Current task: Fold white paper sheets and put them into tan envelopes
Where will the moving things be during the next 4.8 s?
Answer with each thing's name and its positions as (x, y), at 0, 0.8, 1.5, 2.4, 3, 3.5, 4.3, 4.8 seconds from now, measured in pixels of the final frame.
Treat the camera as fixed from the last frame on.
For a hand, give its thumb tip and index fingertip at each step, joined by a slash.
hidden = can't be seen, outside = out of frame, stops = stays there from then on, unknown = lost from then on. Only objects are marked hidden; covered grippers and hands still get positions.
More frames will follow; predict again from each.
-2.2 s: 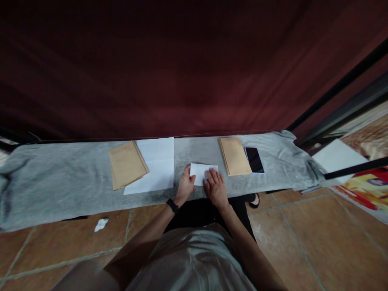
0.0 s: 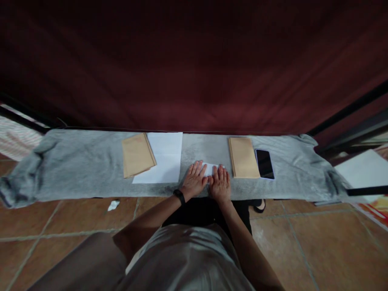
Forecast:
right hand: (211, 178)/(215, 168) (211, 178)/(215, 168) (211, 178)/(215, 168) (214, 181)/(221, 170) (207, 177)/(210, 168) (212, 178)/(215, 168) (213, 179)/(218, 169) (214, 185)/(219, 174)

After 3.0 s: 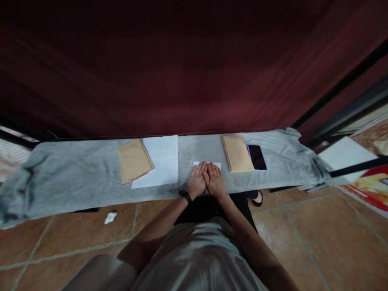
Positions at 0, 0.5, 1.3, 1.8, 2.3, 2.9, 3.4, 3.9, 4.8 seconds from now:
left hand: (206, 178)/(209, 166) (201, 174)/(200, 163) (208, 178)/(208, 167) (208, 178)/(207, 167) (205, 178)/(201, 165) (217, 177)/(218, 168) (209, 174)/(208, 164) (213, 174)/(213, 164) (208, 172)/(206, 162)
right hand: (205, 175)/(207, 166) (209, 175)/(211, 166) (211, 176)/(214, 166) (212, 181)/(216, 170) (211, 186)/(216, 174) stops

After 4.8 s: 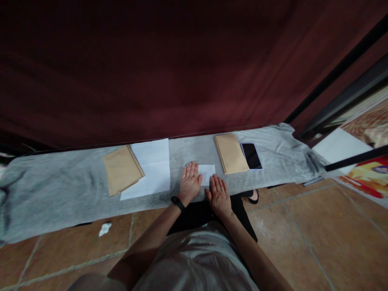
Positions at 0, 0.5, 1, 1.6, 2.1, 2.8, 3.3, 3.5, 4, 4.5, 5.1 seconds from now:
folded white paper: (201, 175) (201, 174) (200, 175) (203, 161) (200, 178) stops
left hand: (201, 176)/(199, 165) (204, 177)/(202, 166) (195, 171)/(196, 166) (191, 168)/(195, 167) (193, 189)/(199, 183) (193, 184)/(190, 172) (199, 190)/(198, 176) (195, 193)/(193, 179) (194, 192)/(193, 179) (206, 184)/(203, 172) (200, 184)/(195, 172)
right hand: (207, 191)/(211, 178) (207, 191)/(211, 178) (210, 172)/(208, 165) (213, 165)/(210, 164) (209, 183)/(204, 176) (206, 181)/(209, 169) (206, 182)/(210, 170) (206, 182)/(210, 170) (200, 196)/(199, 184) (203, 196)/(201, 185) (209, 190)/(212, 178)

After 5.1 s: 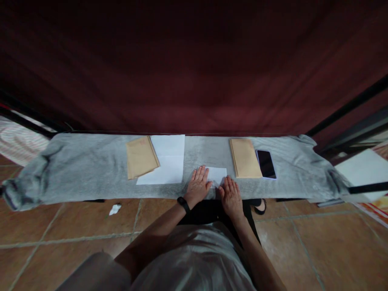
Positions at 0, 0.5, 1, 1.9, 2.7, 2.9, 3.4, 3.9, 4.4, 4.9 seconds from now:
left hand: (211, 183)/(208, 170) (208, 182)/(208, 170) (211, 183)/(208, 170) (209, 193)/(209, 179) (204, 192)/(205, 182) (200, 189)/(205, 182) (202, 177)/(204, 178) (207, 176)/(205, 177) (204, 173)/(202, 168) (214, 177)/(212, 166)
right hand: (219, 189)/(224, 178) (208, 182)/(210, 172) (217, 183)/(221, 171) (217, 183)/(222, 172) (220, 194)/(219, 183) (220, 191)/(219, 181) (226, 183)/(222, 177) (230, 166)/(229, 163) (214, 189)/(213, 178) (214, 189)/(215, 178)

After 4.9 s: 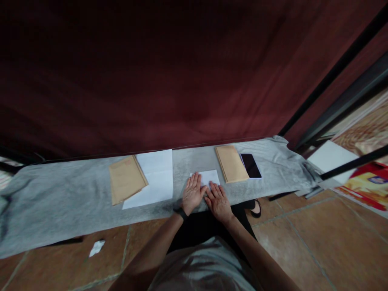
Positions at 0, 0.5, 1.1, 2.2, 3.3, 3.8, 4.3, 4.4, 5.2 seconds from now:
left hand: (205, 187)/(201, 176) (200, 193)/(198, 183) (194, 192)/(199, 187) (194, 177)/(195, 172) (200, 190)/(196, 179) (206, 192)/(203, 180) (201, 194)/(199, 182) (200, 195)/(197, 183) (199, 197)/(207, 190)
right hand: (206, 199)/(206, 188) (214, 197)/(214, 186) (212, 193)/(211, 188) (207, 190)/(207, 179) (206, 190)/(206, 180) (208, 191)/(209, 179) (214, 201)/(212, 189) (216, 202)/(215, 189) (214, 196)/(212, 187)

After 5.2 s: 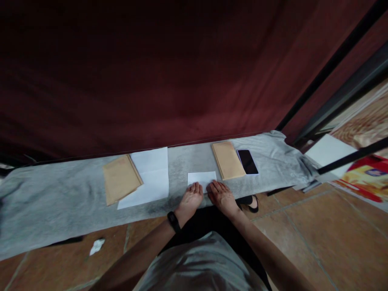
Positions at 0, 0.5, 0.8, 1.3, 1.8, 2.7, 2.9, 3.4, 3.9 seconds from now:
left hand: (195, 196)/(203, 188) (190, 182)/(191, 181) (191, 184)/(192, 181) (191, 178)/(189, 170) (191, 177)/(190, 169) (204, 186)/(204, 176) (201, 187)/(199, 176) (192, 188)/(192, 179) (118, 188)/(105, 188)
right hand: (210, 194)/(208, 185) (216, 182)/(214, 182) (216, 174)/(215, 173) (206, 194)/(205, 182) (205, 195)/(205, 183) (207, 196)/(206, 184) (207, 192)/(207, 183) (200, 185)/(199, 175) (199, 186)/(200, 174)

